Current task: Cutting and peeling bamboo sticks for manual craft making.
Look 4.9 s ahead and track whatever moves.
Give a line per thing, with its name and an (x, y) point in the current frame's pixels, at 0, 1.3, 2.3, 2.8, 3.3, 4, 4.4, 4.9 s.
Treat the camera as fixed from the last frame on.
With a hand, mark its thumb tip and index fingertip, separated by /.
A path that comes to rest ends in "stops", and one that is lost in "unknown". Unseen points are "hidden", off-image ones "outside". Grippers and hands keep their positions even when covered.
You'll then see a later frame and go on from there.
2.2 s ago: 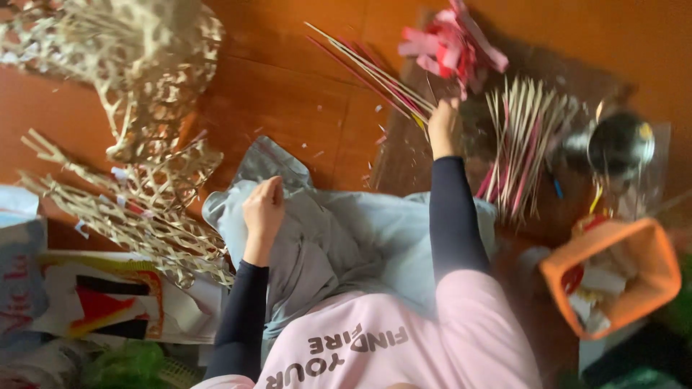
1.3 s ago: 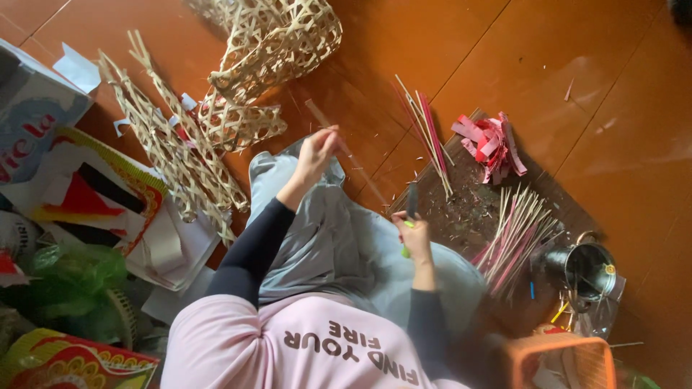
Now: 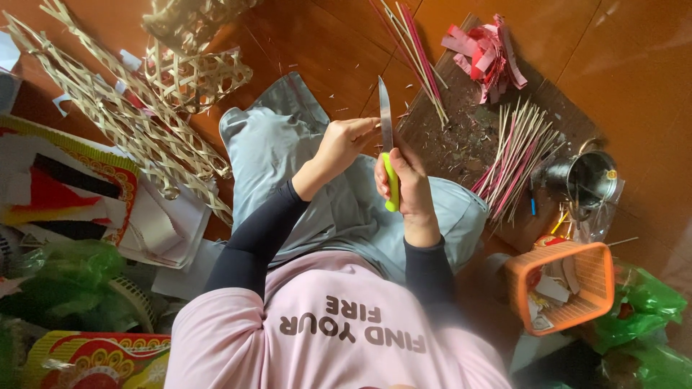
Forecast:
knife with yellow-green handle: (388, 149) (400, 146) (410, 129) (405, 162) (435, 197) (439, 193) (497, 167) (430, 143)
pale flat bamboo stick: (376, 128) (391, 127) (386, 127) (393, 143) (381, 149) (376, 141) (467, 106) (386, 81)
left hand: (377, 134)/(380, 119) (384, 140)/(391, 122) (342, 125)/(341, 101) (390, 145)/(398, 152) (422, 179)/(417, 178) (423, 175)/(422, 171) (378, 94)/(388, 75) (382, 116)/(390, 91)
right hand: (396, 149)/(383, 125) (406, 142)/(395, 133) (415, 122)/(431, 88) (414, 169)/(399, 139) (449, 206)/(428, 184) (452, 201)/(435, 185) (502, 185)/(512, 141) (441, 147)/(439, 106)

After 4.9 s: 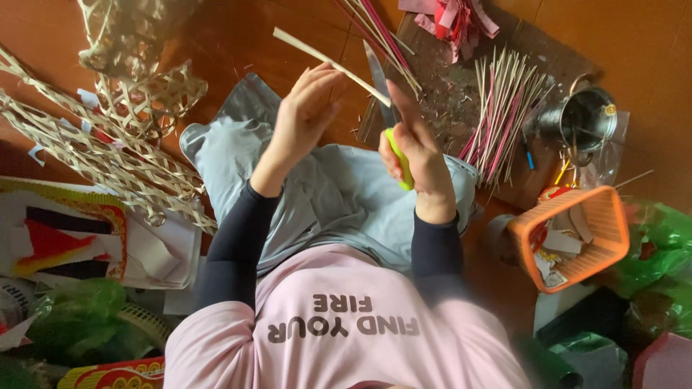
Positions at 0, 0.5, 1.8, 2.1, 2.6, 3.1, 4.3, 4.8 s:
knife with yellow-green handle: (389, 121) (390, 149) (406, 150) (383, 161) (423, 143) (396, 163) (335, 175) (364, 152)
pale flat bamboo stick: (332, 66) (311, 121) (370, 139) (381, 149) (452, 137) (479, 148) (372, 87) (304, 63)
left hand: (339, 102)/(341, 75) (358, 133)/(351, 128) (350, 151)/(351, 144) (361, 156)/(366, 149) (349, 153)/(353, 144) (362, 161)/(368, 157) (341, 138)/(343, 131) (337, 102)/(341, 98)
right hand: (399, 123)/(392, 81) (400, 161)/(373, 135) (417, 155)/(387, 143) (398, 165)/(369, 157) (436, 151)/(405, 123) (410, 162)/(381, 157) (332, 152)/(331, 169) (356, 151)/(351, 141)

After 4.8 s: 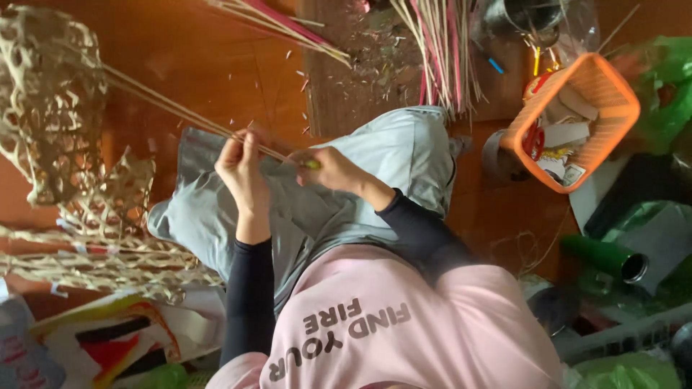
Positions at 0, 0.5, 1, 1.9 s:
knife with yellow-green handle: (306, 162) (464, 76) (340, 43) (319, 159)
pale flat bamboo stick: (200, 119) (436, 34) hidden hidden
left hand: (252, 134)/(254, 128) (191, 175)/(190, 173) (216, 177)/(214, 170) (185, 119)/(178, 111)
right hand: (297, 166)/(290, 158) (460, 82)/(468, 81) (348, 52)/(350, 62) (313, 163)/(309, 154)

